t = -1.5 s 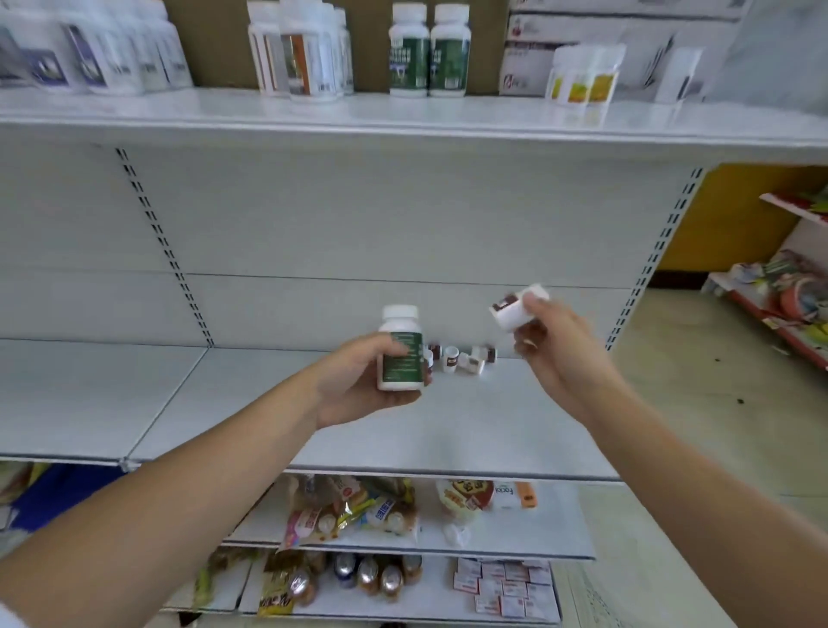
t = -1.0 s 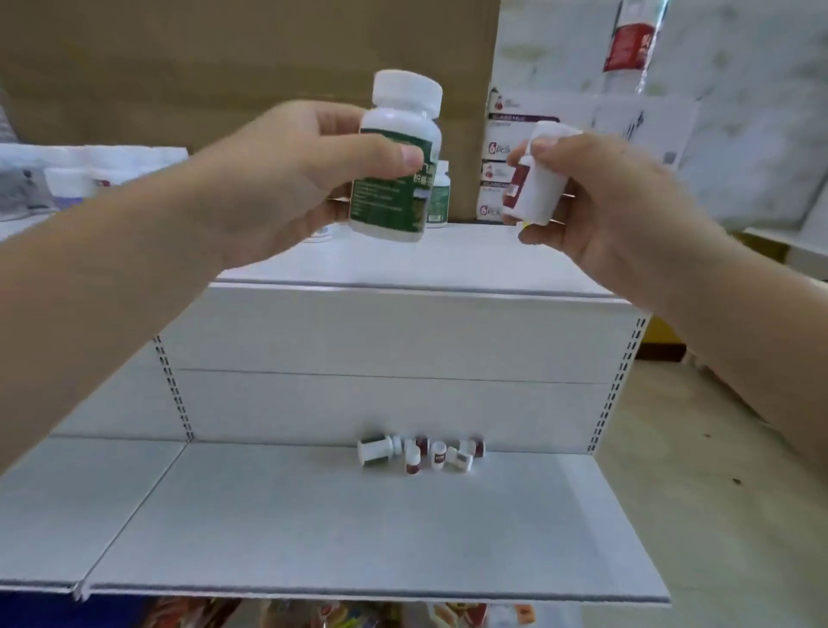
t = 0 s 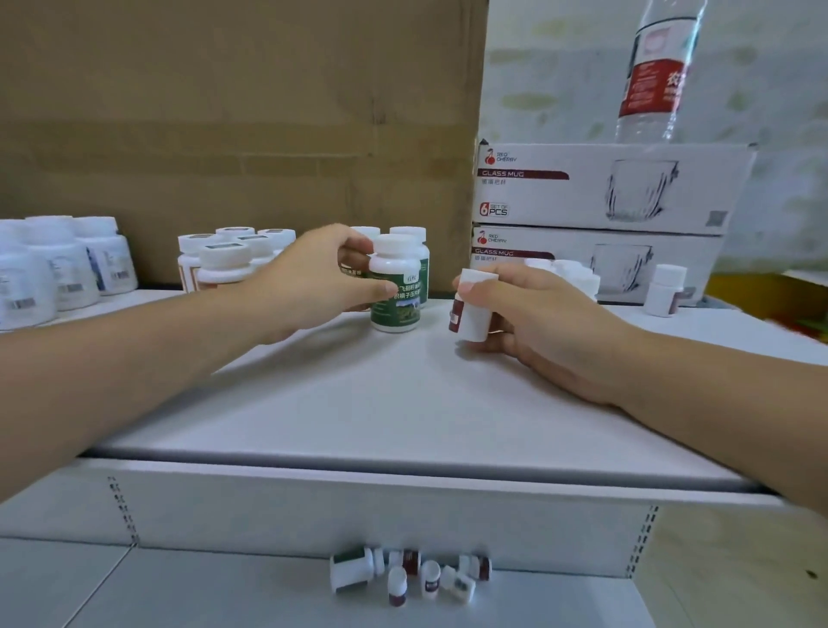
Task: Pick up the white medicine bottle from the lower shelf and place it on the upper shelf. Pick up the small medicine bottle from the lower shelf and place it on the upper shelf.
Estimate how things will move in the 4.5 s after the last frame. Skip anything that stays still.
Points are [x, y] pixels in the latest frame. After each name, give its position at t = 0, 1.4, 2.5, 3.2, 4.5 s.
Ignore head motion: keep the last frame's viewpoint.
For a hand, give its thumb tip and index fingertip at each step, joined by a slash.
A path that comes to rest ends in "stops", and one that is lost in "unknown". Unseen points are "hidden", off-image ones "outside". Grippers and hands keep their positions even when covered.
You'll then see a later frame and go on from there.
white bottle with green label: [356, 568] [356, 568] [356, 568] [356, 568] [352, 590]
small bottle with maroon label: [472, 306] [706, 290] stops
left hand: [390, 293]/[376, 257] [734, 368]/[686, 346] [527, 385]/[505, 357] outside [352, 607]/[335, 574]
right hand: [456, 288]/[448, 293] [692, 286]/[688, 281] [729, 412]/[689, 384] outside [436, 610]/[439, 580]

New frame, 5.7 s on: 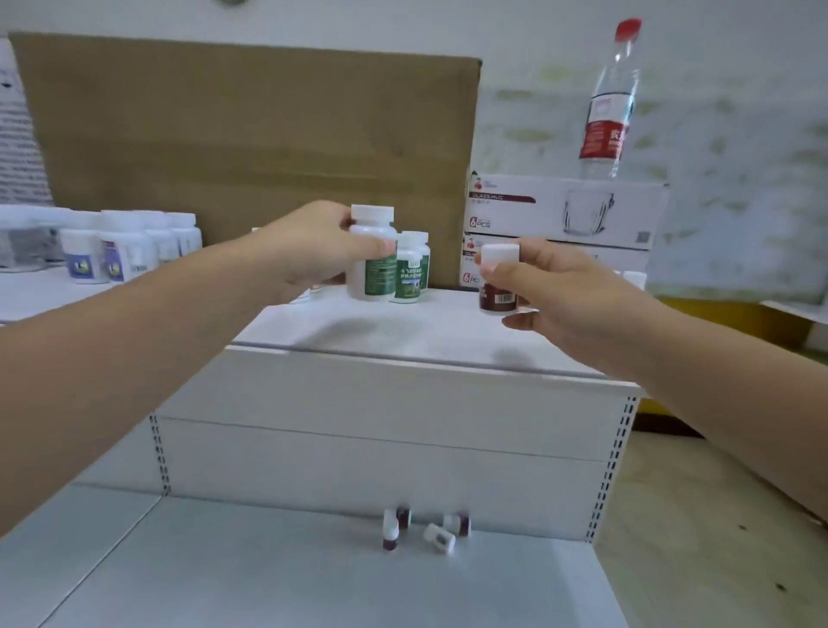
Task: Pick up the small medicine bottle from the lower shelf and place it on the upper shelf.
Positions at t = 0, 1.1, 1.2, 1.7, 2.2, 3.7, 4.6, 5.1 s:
small bottle with maroon label: [498, 277] [448, 281] [459, 278] [609, 286] [651, 270] [639, 291] stops
left hand: [391, 245]/[391, 238] [385, 271]/[358, 235] [410, 282]/[390, 254] [604, 348]/[564, 310] [637, 340]/[617, 329] [529, 349]/[525, 331] [350, 569]/[359, 539] [400, 542]/[386, 513]
right hand: [480, 263]/[470, 262] [431, 275]/[431, 272] [445, 272]/[443, 270] [594, 278]/[585, 274] [636, 266]/[643, 263] [722, 395]/[692, 366] [501, 574]/[497, 551] [436, 540]/[432, 524]

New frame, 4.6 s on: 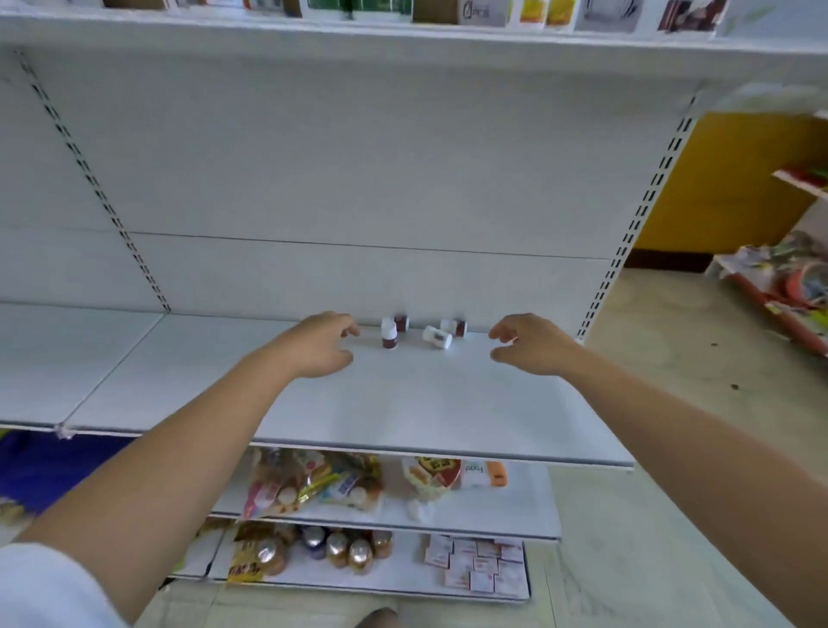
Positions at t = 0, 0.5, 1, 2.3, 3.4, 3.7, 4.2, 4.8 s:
small bottle with maroon label: [389, 334] [388, 332] [394, 326] outside outside outside [670, 1] [666, 9]
small bottle with yellow label: [437, 338] [424, 339] [431, 333] outside outside stops
left hand: [346, 355]/[354, 334] [397, 346]/[383, 324] [398, 323]/[391, 324] outside outside outside outside [649, 16]/outside
right hand: [492, 354]/[489, 338] [431, 344]/[427, 332] [432, 337]/[427, 322] outside [565, 29]/[585, 10] [681, 31]/[674, 27] [723, 33]/[699, 43] [721, 30]/[700, 40]

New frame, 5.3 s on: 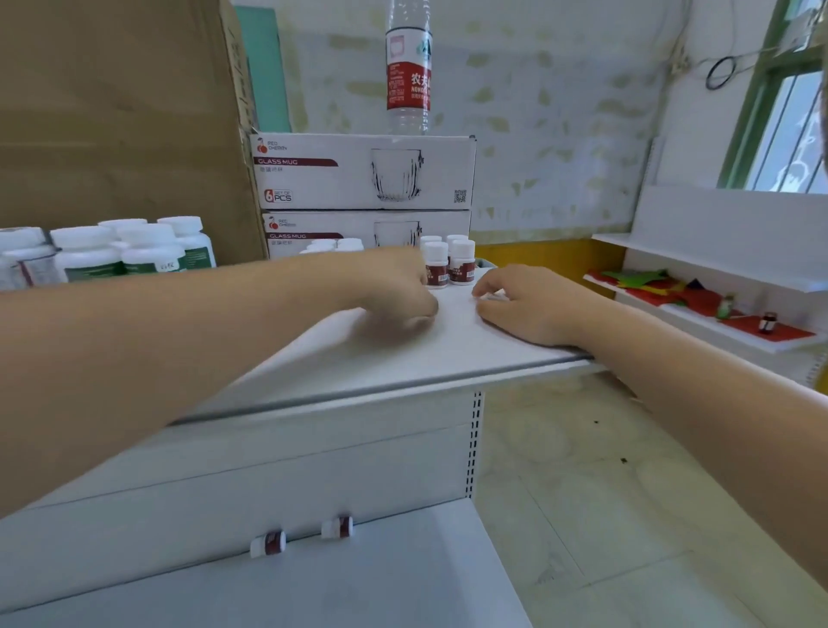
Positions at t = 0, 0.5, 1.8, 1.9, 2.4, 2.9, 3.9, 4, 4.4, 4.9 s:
small bottle with maroon label: [268, 544] [268, 544] [280, 549] [288, 552] [292, 557] [305, 591] [438, 278] stops
small bottle with maroon label: [338, 527] [338, 527] [329, 532] [327, 536] [336, 515] [416, 570] [475, 266] [473, 270] stops
left hand: [429, 302]/[418, 300] [272, 454]/[275, 394] [280, 532]/[263, 557] [283, 526]/[265, 542] [299, 554]/[298, 557] [329, 577]/[322, 536] [445, 281]/[450, 273] [445, 278]/[445, 266] [451, 269]/[439, 259] [443, 271]/[436, 267]
right hand: [474, 302]/[469, 294] [502, 393]/[486, 360] [332, 539]/[338, 526] [328, 546]/[336, 530] [325, 516]/[331, 510] [416, 556]/[365, 559] [473, 255]/[468, 262] [475, 258]/[469, 256] [476, 264]/[474, 253] [466, 268]/[475, 253]

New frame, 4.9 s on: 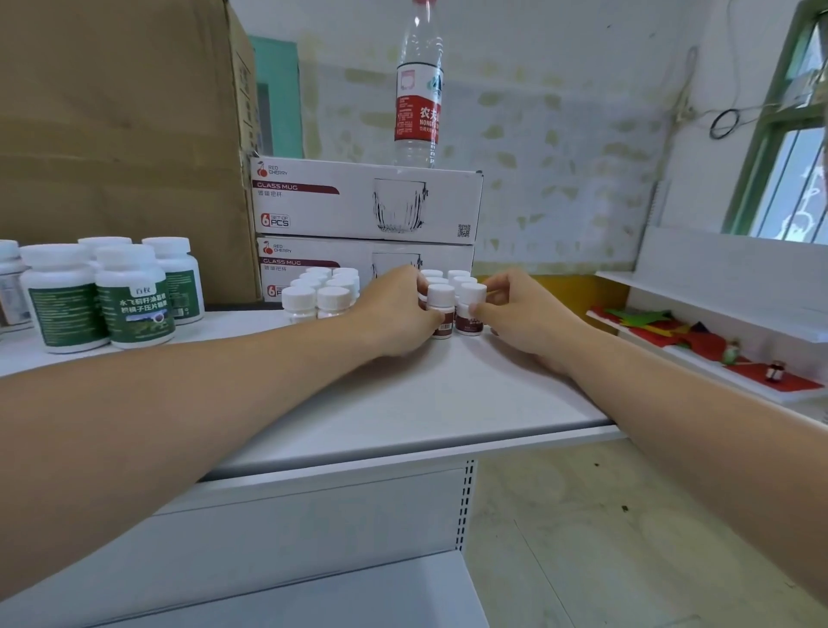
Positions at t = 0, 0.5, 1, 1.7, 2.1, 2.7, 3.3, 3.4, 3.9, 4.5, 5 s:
left hand: [442, 308]/[435, 303] [445, 326]/[446, 329] [448, 334]/[451, 316] [456, 333]/[470, 309] [454, 333]/[465, 308] [457, 333]/[460, 303] [465, 333]/[464, 297] [466, 332]/[464, 298] [445, 340]/[461, 302] [451, 336]/[467, 299] [454, 337]/[461, 307]
right hand: [467, 305]/[477, 290] [486, 323]/[483, 324] [469, 320]/[461, 316] [467, 322]/[453, 321] [465, 326]/[445, 321] [469, 326]/[447, 322] [468, 324]/[448, 320] [467, 326]/[446, 319] [462, 326]/[441, 314] [466, 329]/[442, 298] [464, 328]/[443, 300]

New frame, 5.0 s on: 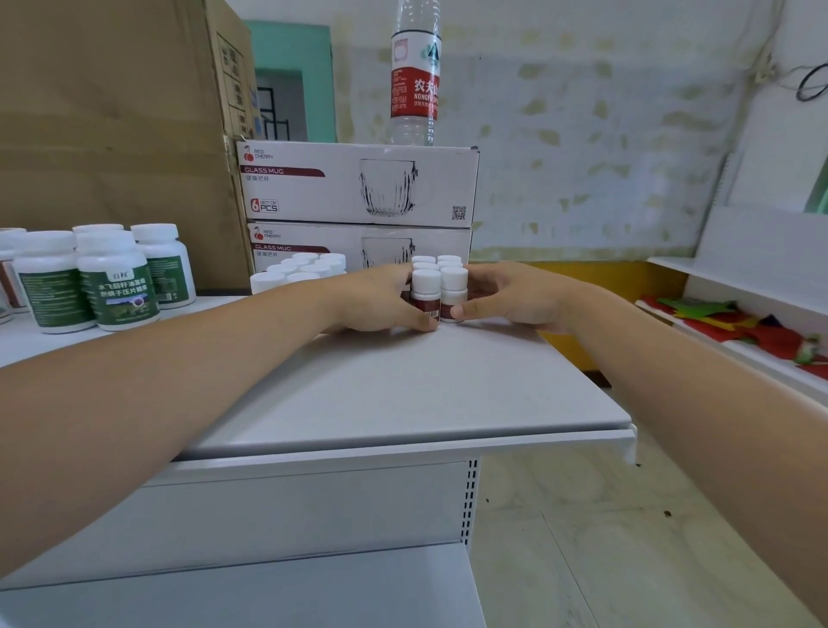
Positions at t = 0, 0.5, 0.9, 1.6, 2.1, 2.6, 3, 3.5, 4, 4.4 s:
small bottle with yellow label: [306, 299] [306, 299] [306, 299] [306, 299] [306, 299] [306, 299] [306, 299] [295, 301] [301, 301] [288, 297]
group of small yellow-label bottles: [300, 268] [300, 268] [300, 268] [300, 268] [300, 268] [300, 268] [300, 268] [304, 281] [313, 282] [306, 280]
left hand: [435, 326]/[446, 294] [441, 324]/[444, 299] [439, 319]/[443, 305] [439, 315]/[441, 306] [438, 320]/[436, 304] [422, 299]/[395, 291] [292, 287]/[275, 206] [283, 339]/[307, 300] [288, 336]/[317, 269] [299, 332]/[329, 290]
right hand: [448, 316]/[431, 287] [450, 317]/[430, 287] [449, 315]/[430, 290] [448, 315]/[432, 295] [445, 314]/[430, 295] [454, 323]/[446, 310] [381, 250]/[394, 204] [291, 329]/[301, 308] [281, 294]/[291, 288] [255, 299]/[267, 300]

